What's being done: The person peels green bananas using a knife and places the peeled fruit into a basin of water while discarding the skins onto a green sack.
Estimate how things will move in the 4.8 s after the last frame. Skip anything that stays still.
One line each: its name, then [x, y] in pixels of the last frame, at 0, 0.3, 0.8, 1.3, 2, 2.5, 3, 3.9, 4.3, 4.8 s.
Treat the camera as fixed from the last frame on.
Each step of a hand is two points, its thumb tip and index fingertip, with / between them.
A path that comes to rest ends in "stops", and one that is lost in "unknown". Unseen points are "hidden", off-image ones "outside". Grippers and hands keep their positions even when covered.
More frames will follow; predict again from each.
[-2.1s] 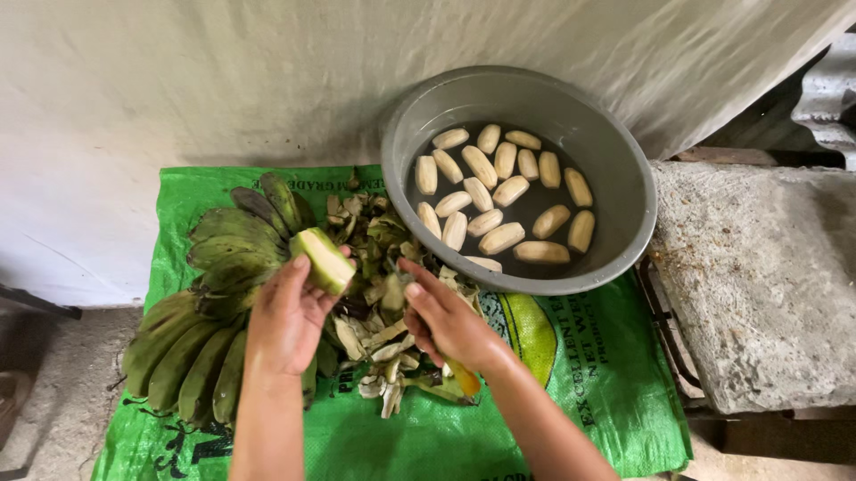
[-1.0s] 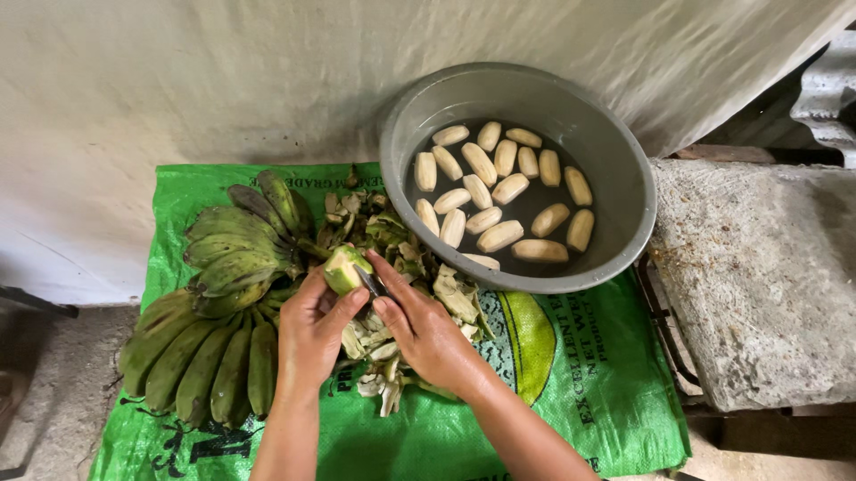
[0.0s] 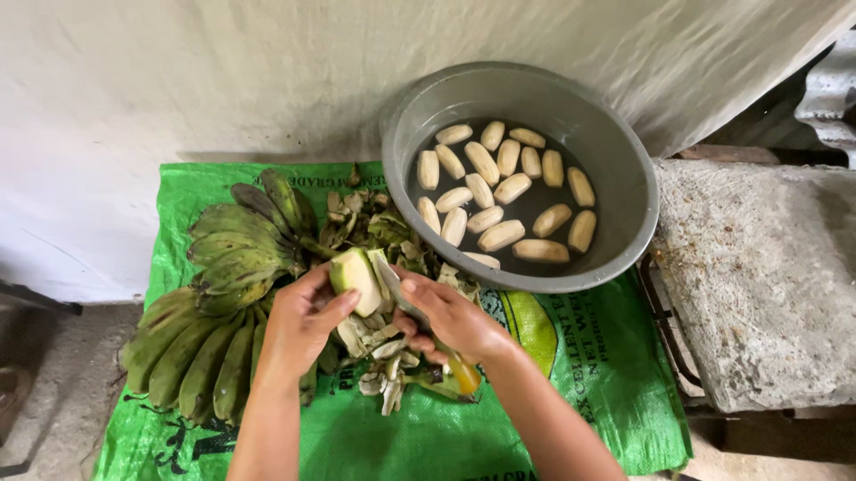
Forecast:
short green banana: [356, 281] [313, 263] [342, 265] [347, 270] [363, 281] [359, 293] [369, 282] [368, 295] [352, 280] [367, 286]
knife with yellow-orange handle: [419, 318] [432, 311] [391, 308] [391, 307] [402, 303] [409, 318] [414, 331] [439, 338] [422, 311] [393, 296]
left hand: [356, 296]/[354, 276] [297, 277]/[301, 250] [329, 276]/[330, 260] [333, 281]/[338, 255] [359, 301]/[342, 263] [347, 302]/[344, 268] [363, 312]/[360, 267] [350, 288]/[366, 273] [338, 289]/[338, 256] [357, 297]/[358, 261]
right hand: [406, 282]/[389, 267] [424, 271]/[409, 287] [377, 316]/[385, 261] [379, 319]/[385, 267] [397, 304]/[400, 272] [404, 308]/[388, 297] [399, 303]/[396, 277] [428, 300]/[396, 305] [404, 294]/[403, 276] [385, 299]/[381, 249]

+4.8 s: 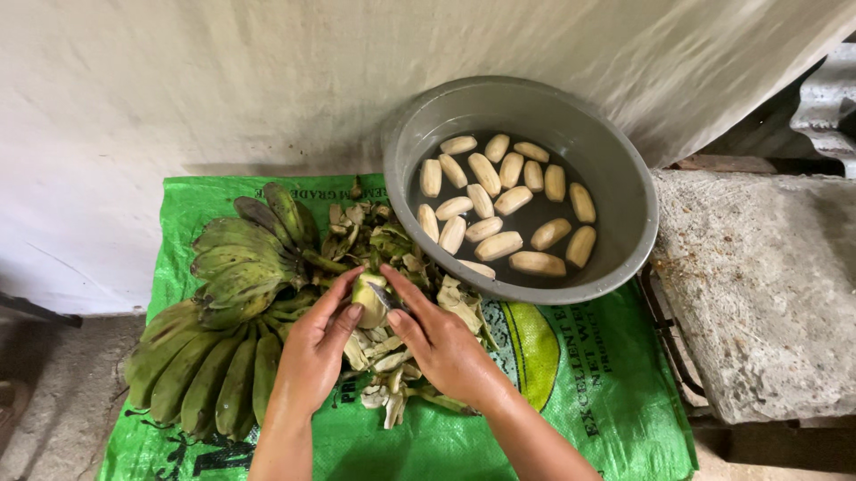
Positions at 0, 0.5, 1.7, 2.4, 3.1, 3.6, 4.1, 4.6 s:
short green banana: [369, 298] [375, 301] [334, 282] [349, 291] [350, 285] [361, 289] [357, 305] [348, 293]
knife with yellow-orange handle: [396, 310] [426, 341] [382, 320] [389, 324] [398, 321] [410, 322] [424, 343] [420, 337]
left hand: [359, 309]/[360, 273] [363, 306]/[364, 266] [336, 290]/[324, 257] [351, 300]/[346, 261] [360, 295]/[343, 266] [373, 306]/[361, 277] [369, 320]/[367, 289] [362, 302]/[346, 283]
right hand: [388, 313]/[383, 262] [412, 301]/[399, 278] [377, 328]/[385, 283] [385, 329]/[380, 295] [381, 328]/[385, 285] [394, 325]/[392, 277] [402, 329]/[384, 307] [407, 331]/[393, 300]

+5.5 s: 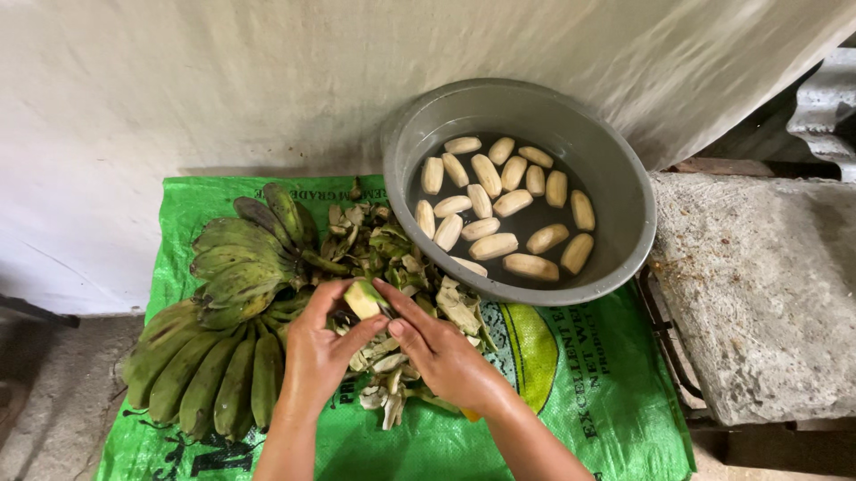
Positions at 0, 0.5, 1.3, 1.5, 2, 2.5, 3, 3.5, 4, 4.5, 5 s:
short green banana: [364, 299] [366, 295] [369, 298] [360, 294] [348, 302] [342, 277] [347, 275] [350, 282] stops
knife with yellow-orange handle: [397, 322] [415, 339] [421, 331] [423, 337] [417, 341] [420, 320] [382, 321] [386, 315] [393, 317] [386, 326] [394, 314]
left hand: [380, 319]/[363, 287] [381, 309]/[364, 286] [376, 324]/[369, 278] [367, 310]/[363, 271] [348, 306]/[349, 277] [333, 282]/[329, 252] [327, 284]/[342, 264] [335, 291]/[348, 272] [342, 292]/[359, 275] [334, 284]/[355, 279] [359, 297]/[350, 265]
right hand: [390, 325]/[380, 283] [395, 315]/[385, 282] [408, 307]/[402, 284] [404, 298]/[381, 297] [397, 303]/[382, 292] [400, 299]/[406, 271] [377, 334]/[393, 286] [381, 324]/[389, 275] [388, 324]/[391, 275] [382, 338]/[382, 282] [392, 320]/[393, 276]

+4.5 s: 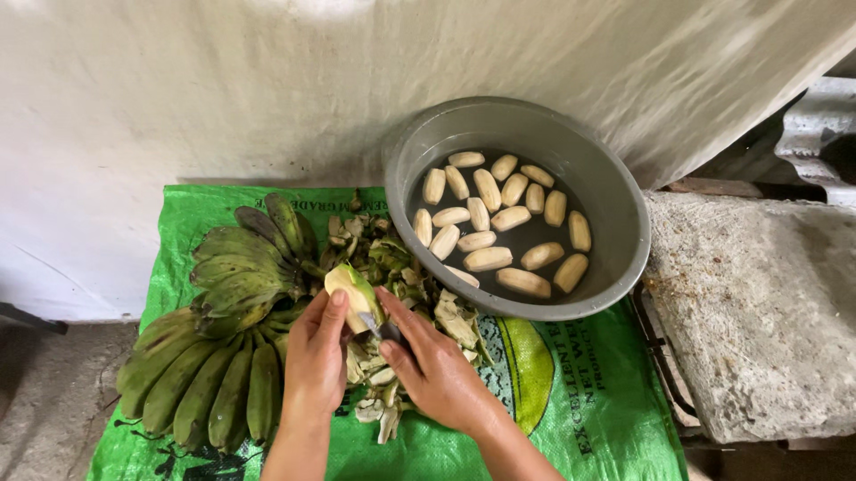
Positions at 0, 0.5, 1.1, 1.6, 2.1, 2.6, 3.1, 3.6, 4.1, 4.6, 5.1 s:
short green banana: [352, 297] [358, 294] [368, 305] [357, 286] [371, 300] [364, 295] [368, 301] [377, 303] [367, 302] [363, 292] [351, 301]
knife with yellow-orange handle: [388, 334] [396, 322] [421, 340] [391, 317] [411, 334] [407, 334] [399, 324] [416, 343] [429, 345] [396, 352] [392, 336]
left hand: [337, 292]/[357, 288] [362, 306]/[353, 273] [363, 311]/[364, 281] [363, 300]/[353, 276] [374, 314]/[370, 279] [366, 309]/[354, 277] [369, 320]/[364, 280] [373, 319]/[368, 283] [363, 313]/[366, 286] [360, 303]/[351, 284] [361, 312]/[345, 289]
right hand: [384, 347]/[385, 291] [394, 329]/[396, 285] [407, 330]/[401, 302] [390, 326]/[397, 287] [393, 314]/[395, 280] [394, 328]/[396, 284] [392, 325]/[388, 282] [399, 317]/[397, 289] [413, 309]/[396, 293] [387, 323]/[390, 287] [378, 325]/[372, 284]

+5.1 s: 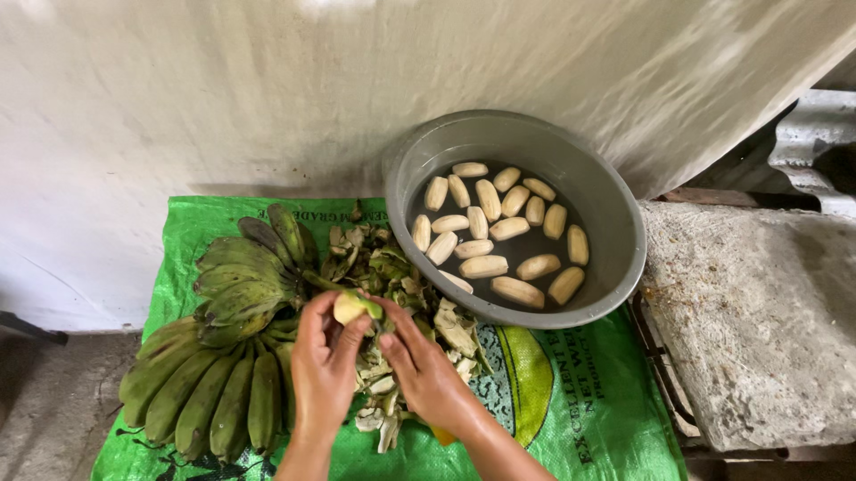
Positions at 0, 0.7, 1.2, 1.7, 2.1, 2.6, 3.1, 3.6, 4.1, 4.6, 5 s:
short green banana: [353, 310] [365, 317] [361, 309] [373, 337] [381, 345] [357, 318] [360, 316] [358, 317] [358, 321] [362, 319] [365, 326]
knife with yellow-orange handle: [393, 345] [426, 361] [432, 357] [432, 357] [433, 358] [414, 355] [390, 363] [389, 363] [389, 366] [387, 366] [395, 350]
left hand: [362, 321]/[347, 297] [367, 328]/[368, 297] [363, 316]/[364, 288] [348, 322]/[373, 319] [365, 354]/[374, 317] [352, 320]/[346, 290] [352, 320]/[343, 292] [352, 324]/[338, 294] [353, 326]/[340, 296] [355, 327]/[344, 295] [366, 332]/[349, 301]
right hand: [379, 334]/[374, 293] [404, 337]/[392, 310] [417, 323]/[414, 305] [412, 336]/[393, 304] [418, 326]/[398, 316] [402, 348]/[413, 327] [375, 375]/[394, 335] [378, 373]/[394, 328] [377, 379]/[396, 320] [374, 379]/[385, 318] [388, 359]/[399, 311]

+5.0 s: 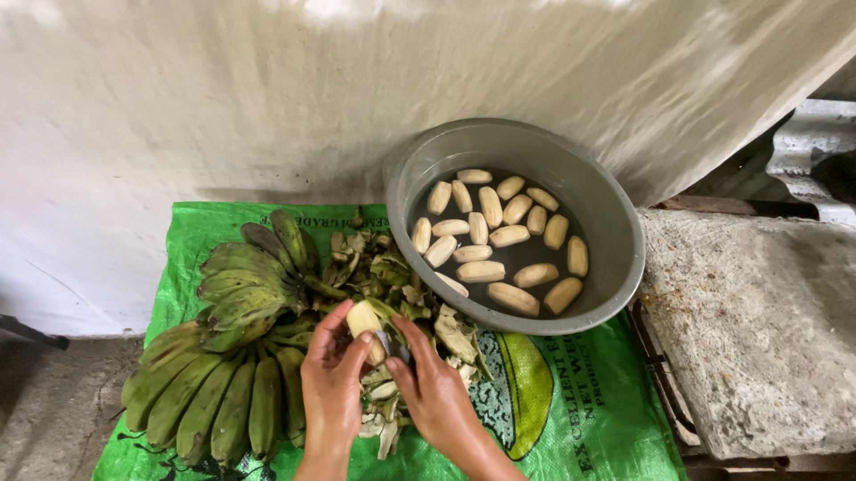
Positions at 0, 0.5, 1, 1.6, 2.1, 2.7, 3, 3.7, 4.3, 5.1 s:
short green banana: [366, 330] [373, 334] [374, 336] [378, 347] [375, 333] [370, 334] [372, 346] [377, 342] [373, 324] [399, 357]
knife with yellow-orange handle: [396, 354] [398, 358] [398, 356] [416, 354] [426, 372] [403, 356] [408, 355] [410, 355] [398, 371] [432, 349]
left hand: [368, 337]/[350, 306] [368, 339]/[362, 306] [368, 338]/[363, 309] [374, 353]/[371, 314] [356, 333]/[364, 304] [352, 340]/[367, 313] [357, 350]/[371, 323] [381, 363]/[373, 321] [362, 343]/[361, 311] [407, 386]/[391, 336]
right hand: [389, 363]/[400, 316] [387, 364]/[400, 303] [390, 364]/[399, 311] [402, 352]/[399, 314] [409, 338]/[420, 305] [392, 376]/[407, 303] [395, 371]/[395, 312] [399, 371]/[401, 313] [391, 384]/[397, 325] [424, 363]/[435, 316]

